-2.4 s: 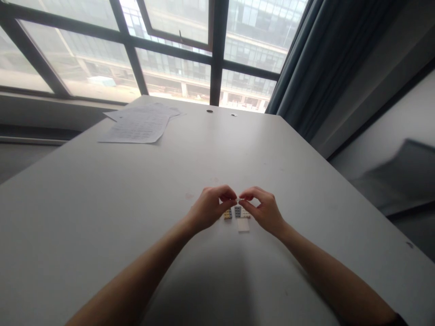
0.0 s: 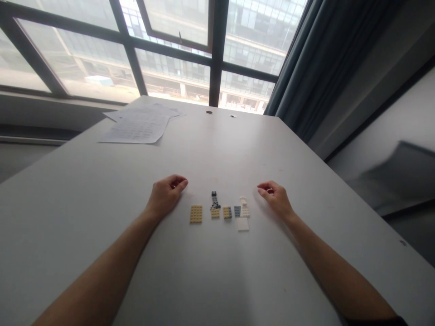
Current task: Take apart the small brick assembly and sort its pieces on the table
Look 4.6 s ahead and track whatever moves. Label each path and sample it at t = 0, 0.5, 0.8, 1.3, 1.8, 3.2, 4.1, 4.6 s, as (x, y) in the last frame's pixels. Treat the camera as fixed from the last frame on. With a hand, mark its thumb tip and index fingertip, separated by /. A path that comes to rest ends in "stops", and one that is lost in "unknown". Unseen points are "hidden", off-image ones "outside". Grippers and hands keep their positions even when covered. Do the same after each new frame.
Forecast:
tan and grey bricks: (227, 213) (227, 213) (227, 213) (227, 213) (227, 213) (227, 213) (258, 208) (272, 206)
grey brick plate: (237, 211) (237, 211) (235, 208) (266, 209) (283, 208) stops
smooth white tile: (243, 225) (243, 225) (253, 224) (270, 222) (287, 220) (292, 220) stops
small white brick pieces: (243, 202) (243, 202) (243, 202) (243, 202) (243, 202) (289, 199) stops
right hand: (260, 189)/(258, 188) (240, 246)/(244, 211) (226, 252)/(234, 211) (266, 252)/(267, 214) (282, 236)/(283, 204) (293, 200)/(288, 198) (219, 244)/(223, 209) (272, 231)/(270, 204)

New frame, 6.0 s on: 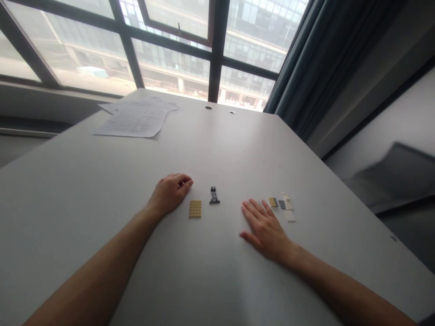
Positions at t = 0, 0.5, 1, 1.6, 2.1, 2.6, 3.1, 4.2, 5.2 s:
small black brick pieces: (214, 195) (214, 195) (212, 201) hidden hidden hidden (253, 192) (260, 191) (260, 191)
left hand: (192, 182)/(191, 184) (193, 183)/(195, 182) (192, 258)/(202, 210) (195, 257)/(205, 211) (226, 249)/(228, 208) (261, 241)/(255, 203) unknown
right hand: (241, 234)/(241, 208) (251, 226)/(252, 202) (204, 221)/(209, 185) (207, 200)/(203, 184) (235, 196)/(230, 183) (249, 189)/(243, 179) (259, 189)/(250, 187) (269, 195)/(260, 195) (264, 191)/(261, 193)

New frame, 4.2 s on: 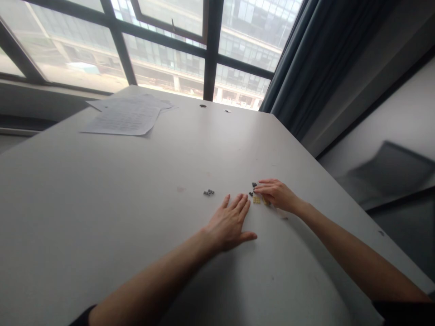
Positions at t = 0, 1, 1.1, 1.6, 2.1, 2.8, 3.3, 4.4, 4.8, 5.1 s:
right hand: (262, 192)/(253, 193) (258, 189)/(255, 191) (258, 190)/(255, 192) (259, 189)/(257, 192) (259, 188)/(258, 190) (273, 190)/(273, 192) (294, 205)/(293, 207) (236, 316)/(212, 244) (235, 311)/(213, 246) (259, 230)/(264, 199)

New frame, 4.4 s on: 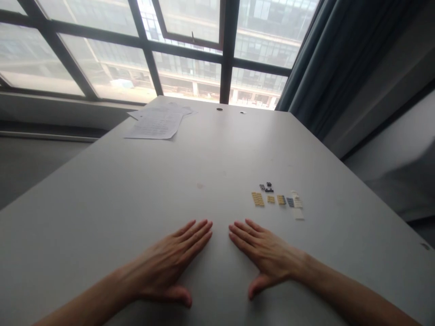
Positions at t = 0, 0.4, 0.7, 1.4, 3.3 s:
large tan brick plates: (258, 199) (258, 199) (258, 199) (179, 213) (141, 219)
small tan bricks: (271, 199) (271, 199) (271, 199) (193, 201) hidden
small black brick pieces: (269, 187) (269, 187) (269, 187) (191, 193) (132, 196)
left hand: (192, 307)/(215, 236) (195, 299)/(214, 233) (195, 260)/(206, 223) (186, 235)/(176, 192) (142, 193)/(140, 184)
right hand: (250, 302)/(229, 236) (249, 297)/(229, 237) (274, 228)/(279, 199) (191, 208)/(188, 188) (147, 208)/(150, 184)

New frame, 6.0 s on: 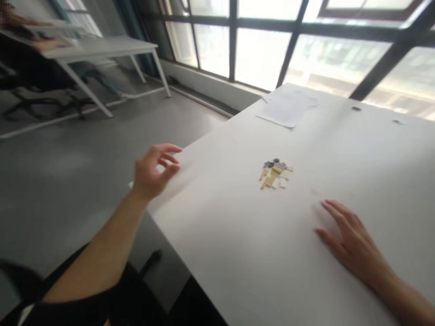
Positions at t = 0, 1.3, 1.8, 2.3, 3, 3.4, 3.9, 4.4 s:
smooth white tile: (282, 182) hidden hidden (309, 179) (320, 180) (320, 180) (320, 180) (326, 187)
left hand: (178, 167)/(177, 149) (302, 180)/(300, 163) (303, 181)/(304, 166) (298, 185)/(303, 165) (345, 284)/(402, 242) unknown

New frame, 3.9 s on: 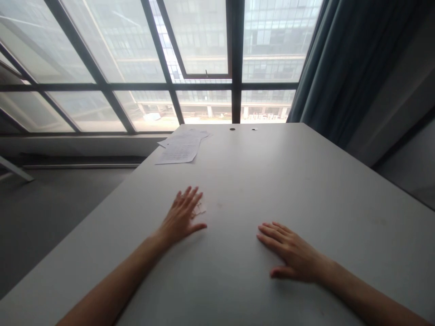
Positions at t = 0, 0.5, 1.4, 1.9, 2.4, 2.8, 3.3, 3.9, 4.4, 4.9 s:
large tan brick plates: hidden hidden (224, 213) (225, 214) (228, 212) (232, 211) stops
smooth white tile: (201, 208) (217, 204) (239, 210) (239, 210) (243, 209) (244, 209) (244, 210) (244, 210) (247, 210) (250, 210)
small black brick pieces: hidden hidden (222, 197) (220, 197) (223, 196) (225, 195) (228, 194) (231, 192) stops
small grey brick pieces: hidden hidden (227, 195) (228, 196) (232, 195) (235, 195) (234, 195) (236, 193) (238, 194) (239, 195)
left hand: (210, 232)/(210, 198) (215, 212)/(217, 191) (226, 204)/(228, 191) (224, 208)/(220, 188) (242, 216)/(244, 193) (233, 216)/(233, 191) (229, 218)/(225, 193) (234, 216)/(230, 190) (237, 214)/(237, 188) (223, 213)/(223, 197)
right hand: (274, 281)/(257, 237) (258, 255)/(252, 214) (238, 225)/(242, 195) (240, 220)/(243, 196) (238, 222)/(244, 194) (240, 221)/(245, 195) (239, 221)/(244, 195) (237, 219)/(243, 194) (243, 213)/(244, 191) (262, 221)/(259, 205)

